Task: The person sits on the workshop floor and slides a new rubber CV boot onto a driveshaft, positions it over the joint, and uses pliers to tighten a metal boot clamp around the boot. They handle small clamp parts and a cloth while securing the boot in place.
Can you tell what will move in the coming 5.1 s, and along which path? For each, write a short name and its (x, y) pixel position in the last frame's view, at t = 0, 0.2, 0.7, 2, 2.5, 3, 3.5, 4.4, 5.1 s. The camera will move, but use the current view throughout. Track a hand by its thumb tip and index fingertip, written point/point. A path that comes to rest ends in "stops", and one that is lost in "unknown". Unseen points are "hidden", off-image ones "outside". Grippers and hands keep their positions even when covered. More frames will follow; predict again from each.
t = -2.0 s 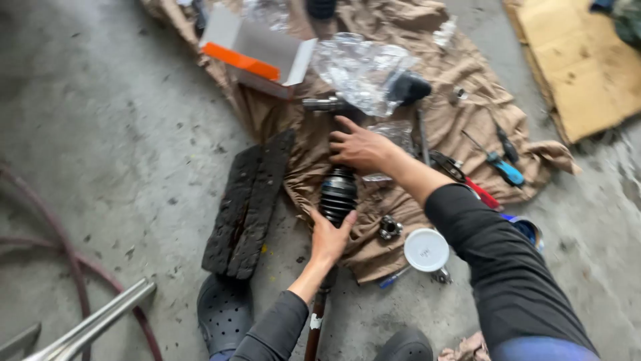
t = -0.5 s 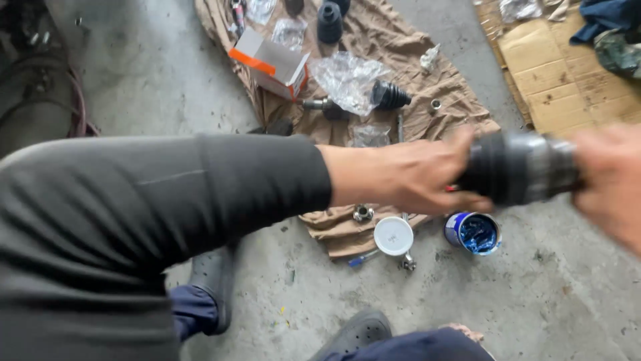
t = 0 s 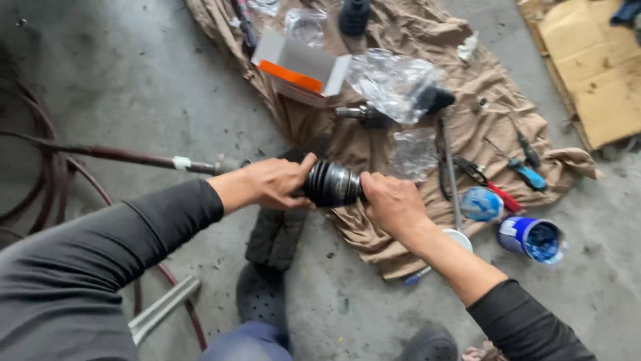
driveshaft with black CV boot: (230, 170) (220, 175) (223, 168) (215, 169) (218, 163) (219, 167) (217, 165) (221, 169) (201, 161)
crumpled pinkish rag: (483, 353) (483, 353) (483, 353) (483, 353) (483, 353) (483, 353) (483, 353) (483, 353) (472, 318)
left hand: (309, 210)/(307, 160) (297, 205)/(291, 161) (300, 204)/(297, 151) (298, 201)/(311, 156) (296, 200)/(307, 150) (296, 201)/(307, 160) (304, 203)/(314, 158) (325, 205)/(356, 145) (344, 196)/(342, 194)
right hand: (369, 197)/(368, 189) (357, 187)/(355, 181) (341, 187)/(344, 183) (336, 188)/(335, 183) (331, 189)/(330, 183) (337, 189)/(333, 184) (335, 190)/(337, 187) (333, 197)/(335, 193) (466, 318)/(491, 311)

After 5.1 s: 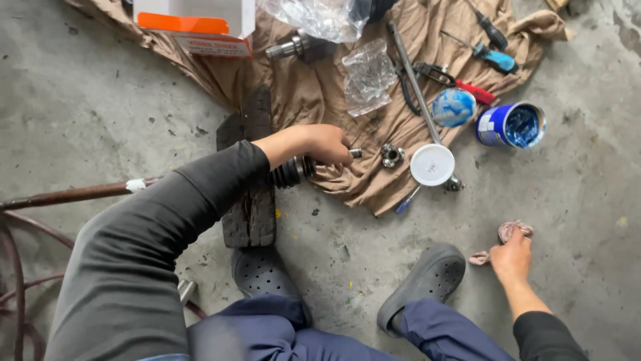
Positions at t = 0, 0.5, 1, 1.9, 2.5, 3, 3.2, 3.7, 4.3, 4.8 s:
crumpled pinkish rag: (507, 241) (521, 248) (516, 277) stops
small clear plastic bag: (369, 77) (369, 77) (369, 77) (367, 83) (379, 81) (359, 87) (353, 87) (352, 87) (359, 93) (370, 81)
left hand: (347, 167)/(345, 165) (355, 176)/(345, 149) (347, 171)/(343, 149) (335, 156)/(326, 124) (372, 52)/(370, 51) (342, 73)/(346, 73) (343, 78)/(346, 77) (347, 82)/(351, 82) (348, 86)/(342, 87) (345, 74)/(356, 67)
right hand: (501, 242)/(523, 227) (510, 222)/(511, 226) (423, 184)/(428, 171) (381, 62)/(385, 52) (400, 55)/(405, 37) (359, 82)/(360, 75) (352, 86)/(354, 77) (358, 81)/(357, 77) (374, 80)/(373, 87) (396, 65)/(394, 64)

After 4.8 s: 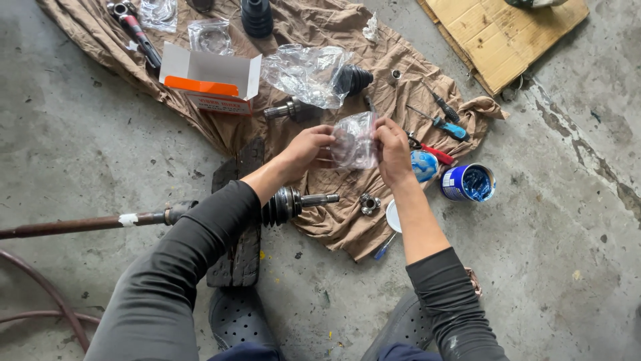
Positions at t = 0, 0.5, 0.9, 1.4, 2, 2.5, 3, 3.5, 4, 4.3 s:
small clear plastic bag: (355, 140) (345, 140) (348, 134) (356, 137) (356, 148) (340, 145) stops
metal boot clamp band: (355, 140) (343, 141) (353, 129) (361, 129) (357, 129) (400, 118) (364, 183) (353, 159) (346, 159) (348, 169)
left hand: (334, 137)/(343, 132) (327, 133)/(334, 125) (322, 130)/(324, 135) (330, 149)/(329, 145) (337, 142)/(344, 137) (325, 145)/(326, 142) (295, 163)/(290, 143) (350, 189)/(349, 165) (339, 184)/(341, 171) (337, 186)/(340, 179)
right hand: (374, 132)/(373, 130) (360, 140)/(361, 131) (375, 131)/(373, 129) (378, 124)/(375, 122) (371, 126)/(370, 126) (410, 120)/(393, 126) (364, 173)/(364, 180) (370, 147)/(352, 151) (362, 149)/(347, 157) (362, 154)/(345, 164)

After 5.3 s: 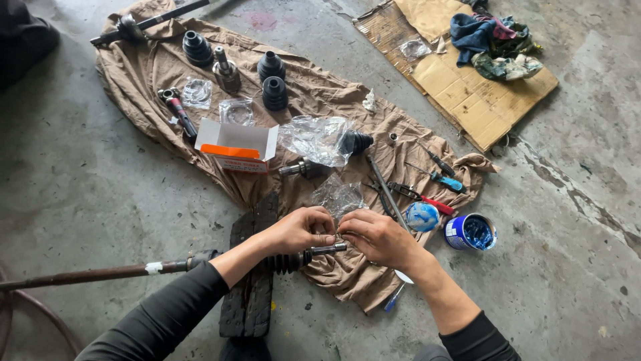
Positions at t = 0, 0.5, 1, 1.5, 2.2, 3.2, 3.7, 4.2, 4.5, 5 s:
metal boot clamp band: (338, 232) (335, 233) (334, 237) (334, 233) (328, 199) (344, 204) (333, 208) (334, 209) (335, 202) (340, 202)
left hand: (335, 242)/(331, 237) (332, 247)/(331, 240) (329, 250)/(331, 240) (326, 244)/(325, 238) (309, 197)/(312, 200) (321, 202)/(325, 202) (325, 196)/(327, 193) (325, 201)/(326, 202) (319, 195)/(321, 199) (325, 199)/(326, 202)
right hand: (346, 240)/(341, 230) (344, 241)/(340, 233) (344, 238)/(340, 233) (344, 236)/(340, 227) (353, 214)/(356, 200) (355, 192)/(350, 185) (339, 195)/(335, 183) (346, 205)/(343, 189) (352, 199)/(352, 193) (353, 194)/(355, 191)

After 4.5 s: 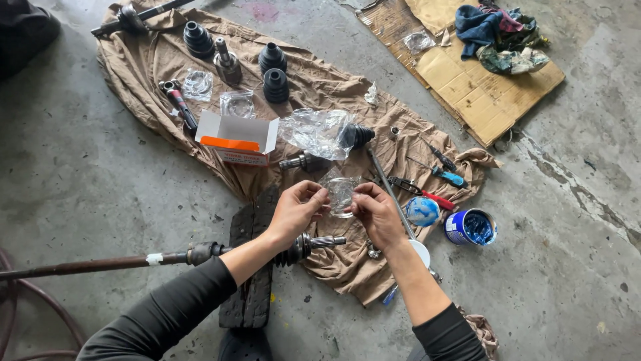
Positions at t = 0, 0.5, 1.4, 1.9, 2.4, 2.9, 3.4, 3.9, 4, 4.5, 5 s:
driveshaft with black CV boot: (204, 254) (204, 254) (204, 254) (204, 254) (204, 254) (187, 238) (192, 237) (198, 245) (199, 247) (205, 253) (214, 257)
metal boot clamp band: (340, 199) (345, 198) (356, 209) (364, 222) (338, 264) (303, 243) (299, 241) (301, 251) (302, 251) (302, 251) (303, 256)
left hand: (325, 191)/(327, 194) (331, 196)/(331, 198) (357, 199)/(357, 205) (349, 200)/(344, 205) (290, 218)/(287, 216) (283, 245)/(281, 224) (293, 268)/(290, 221) (290, 274)/(291, 224) (291, 276)/(291, 224) (295, 273)/(293, 226) (298, 274)/(293, 229)
right hand: (358, 195)/(357, 189) (359, 190)/(360, 188) (349, 226)/(355, 221) (366, 234)/(373, 238) (334, 259)/(341, 250) (302, 253)/(310, 232) (296, 251)/(304, 225) (295, 241)/(300, 220) (294, 239)/(299, 217) (307, 239)/(304, 230) (320, 260)/(315, 258)

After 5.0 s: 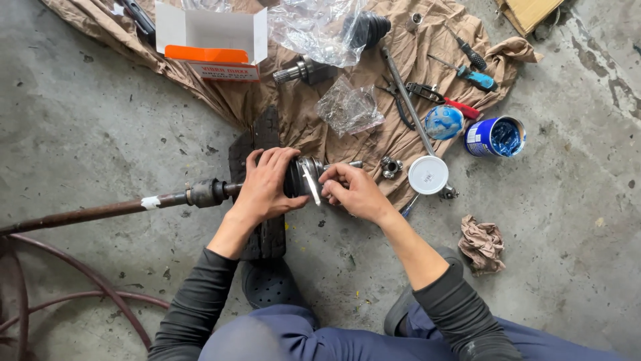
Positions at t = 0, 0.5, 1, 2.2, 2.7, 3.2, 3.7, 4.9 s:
crumpled pinkish rag: (482, 245) (482, 245) (482, 245) (482, 245) (482, 245) (482, 245) (482, 245) (487, 198)
left hand: (305, 199)/(296, 150) (306, 199)/(295, 152) (305, 195)/(294, 151) (308, 180)/(300, 150) (307, 183)/(301, 152) (304, 166)/(300, 157) (304, 161)/(297, 162) (295, 169)/(296, 167)
right hand: (328, 183)/(323, 181) (306, 200)/(296, 197) (326, 183)/(317, 199) (330, 169)/(337, 181) (331, 206)/(341, 217) (325, 136)/(334, 151) (338, 113)/(341, 145) (472, 211)/(467, 187)

